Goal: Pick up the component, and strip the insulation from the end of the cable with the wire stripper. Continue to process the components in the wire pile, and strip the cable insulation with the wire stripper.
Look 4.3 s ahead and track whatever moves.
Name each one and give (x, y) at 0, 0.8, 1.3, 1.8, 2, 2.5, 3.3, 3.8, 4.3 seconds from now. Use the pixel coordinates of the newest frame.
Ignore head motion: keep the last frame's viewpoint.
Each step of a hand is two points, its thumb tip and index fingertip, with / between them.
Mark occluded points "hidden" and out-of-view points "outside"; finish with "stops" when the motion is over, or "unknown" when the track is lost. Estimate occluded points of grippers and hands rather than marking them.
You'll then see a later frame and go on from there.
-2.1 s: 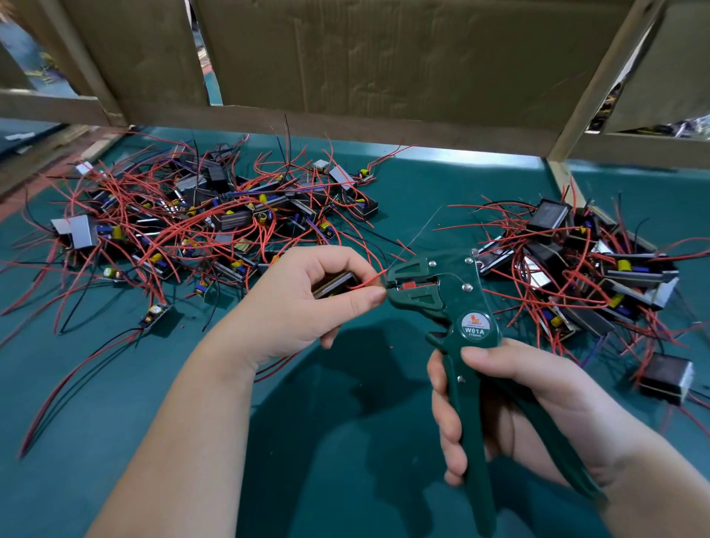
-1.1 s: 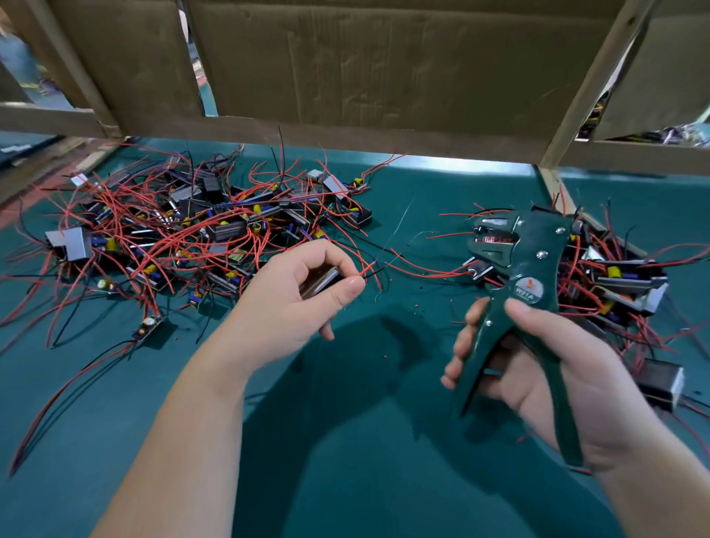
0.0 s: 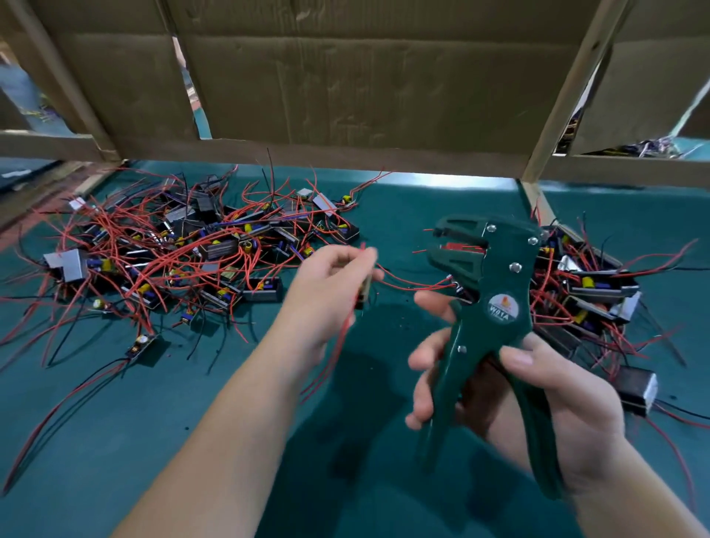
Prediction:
green wire stripper: (495, 327) (510, 321) (535, 308) (532, 310) (525, 313) (516, 315) (511, 317) (508, 319) (502, 322)
small black module with red and black wires: (364, 288) (409, 331) hidden hidden hidden hidden hidden hidden hidden
wired module with yellow and blue parts: hidden hidden hidden hidden hidden hidden (140, 129) (245, 122) (207, 220)
left hand: (373, 250)/(374, 265) (320, 265)/(336, 262) unknown
right hand: (488, 354)/(410, 305) (514, 355)/(423, 290) (563, 340)/(455, 272) (556, 354)/(446, 277) (553, 356)/(445, 278) (525, 344)/(433, 279) (527, 352)/(433, 282) (530, 356)/(428, 287) (531, 363)/(425, 289)

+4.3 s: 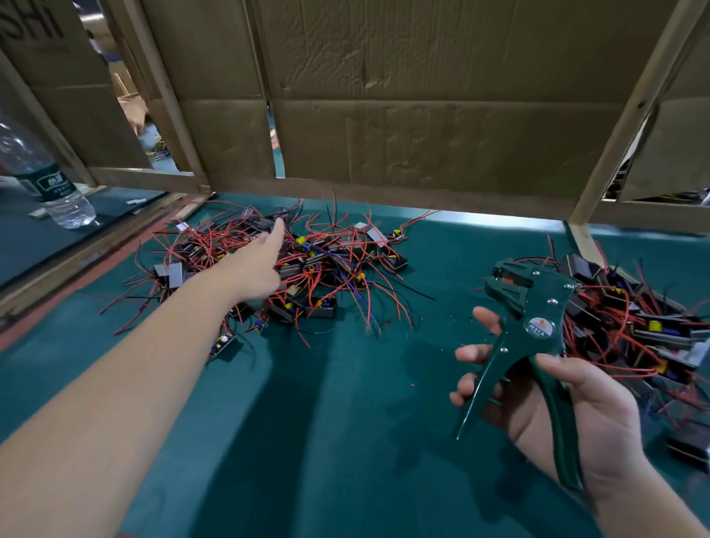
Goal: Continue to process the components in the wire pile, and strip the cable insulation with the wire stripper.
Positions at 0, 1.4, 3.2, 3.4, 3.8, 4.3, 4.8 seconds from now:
green wire stripper: (530, 345) (517, 350) hidden hidden (501, 351) (503, 349) (496, 351)
black box module with red wires: hidden (291, 222) (244, 279) stops
black and gray module with long red wires: hidden hidden (251, 221) (247, 182) (306, 161) (367, 267) (368, 296)
left hand: (271, 274)/(280, 219) (232, 129)/(246, 156) (254, 225)/(253, 229) (245, 185)/(257, 191) (312, 163)/(311, 169) (371, 269)/(374, 255) (399, 299)/(383, 282)
right hand: (551, 377)/(465, 314) (532, 375)/(455, 318) unknown

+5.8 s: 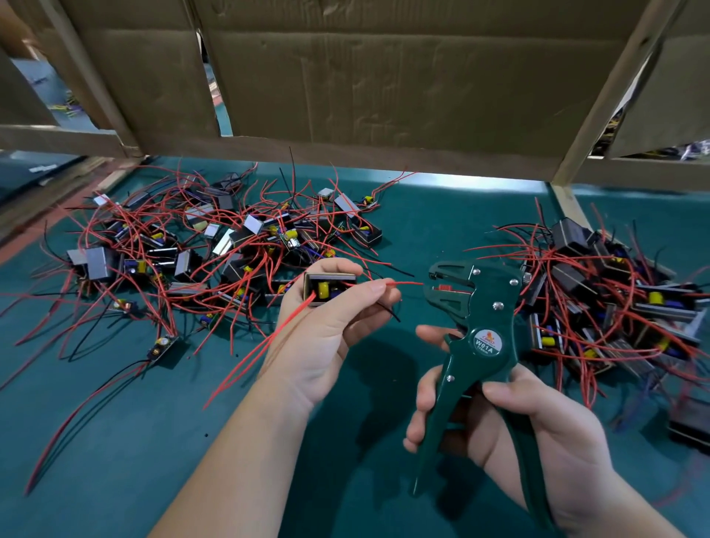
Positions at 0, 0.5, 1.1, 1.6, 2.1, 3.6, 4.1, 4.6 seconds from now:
green wire stripper: (479, 362) (483, 370) (485, 372) (497, 364) (502, 354) hidden hidden (495, 356)
black and gray module with long red wires: (331, 287) (330, 285) (334, 286) (334, 284) (328, 283) hidden hidden (348, 290)
left hand: (385, 292)/(359, 265) (390, 289)/(366, 263) (384, 287)/(370, 263) (388, 288)/(369, 267) (383, 274)/(355, 260) unknown
right hand: (485, 401)/(409, 335) (465, 379)/(406, 351) (470, 386)/(413, 372) (461, 341)/(445, 393) (516, 370)/(451, 376) unknown

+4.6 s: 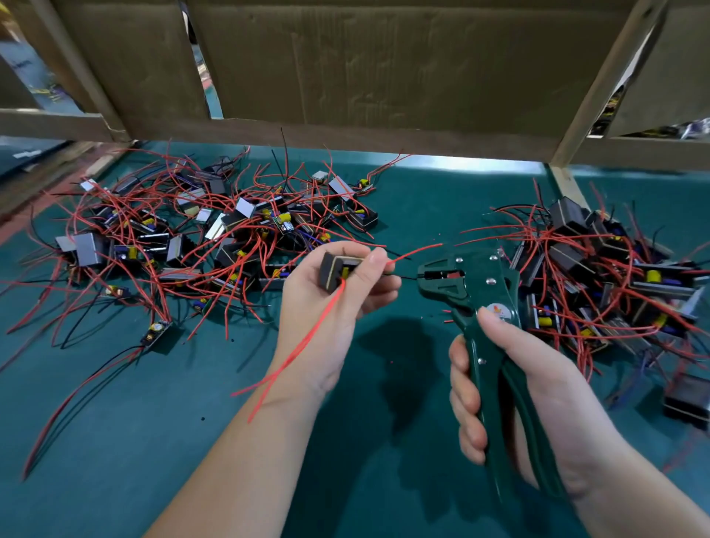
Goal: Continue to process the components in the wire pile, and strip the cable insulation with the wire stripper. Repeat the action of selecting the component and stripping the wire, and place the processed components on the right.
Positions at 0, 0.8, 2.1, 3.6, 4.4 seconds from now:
green wire stripper: (491, 335) (515, 324) (524, 318) (519, 324) (513, 323)
black and gray module with long red wires: (342, 272) (397, 294) (472, 285) stops
black and gray wired module: hidden hidden hidden (276, 162) (202, 203)
left hand: (387, 259)/(378, 258) (373, 316)/(417, 254) (203, 238)/(180, 220) (281, 149)/(268, 157) (185, 179)/(177, 174)
right hand: (484, 318)/(458, 375) (540, 343)/(427, 311) (492, 327)/(502, 329) (494, 353)/(473, 319) (483, 346)/(469, 327)

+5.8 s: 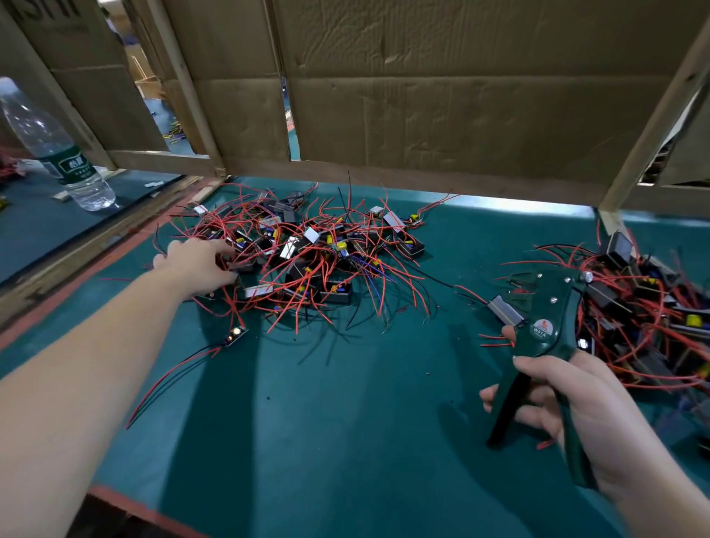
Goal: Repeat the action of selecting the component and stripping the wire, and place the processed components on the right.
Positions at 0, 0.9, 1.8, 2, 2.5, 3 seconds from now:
small black and gray module with red and black wires: hidden (267, 224) (248, 212) (299, 201) (350, 216) (324, 165)
left hand: (235, 278)/(231, 255) (240, 188)/(261, 224) (261, 218)/(242, 185) (314, 219)/(294, 140) (360, 231)/(364, 151) (336, 154)/(324, 154)
right hand: (510, 362)/(498, 347) (509, 363)/(495, 349) (508, 364)/(494, 350) (508, 364)/(499, 361) (505, 366)/(509, 363) (508, 366)/(495, 357)

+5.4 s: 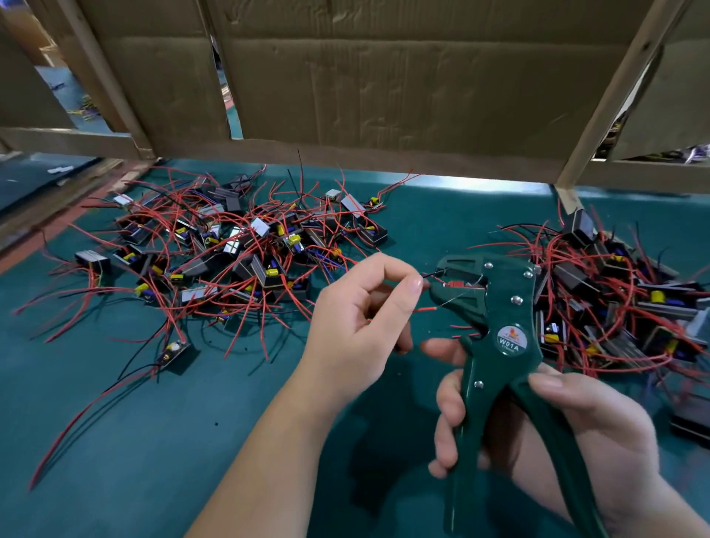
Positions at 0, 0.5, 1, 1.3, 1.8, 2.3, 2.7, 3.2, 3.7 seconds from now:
green wire stripper: hidden hidden hidden (502, 359) (584, 329) (512, 355) (484, 373) (486, 376) (492, 371)
small black and gray module with red and black wires: hidden hidden hidden (384, 317) (351, 305) (355, 301) (368, 293) (378, 297) (378, 299)

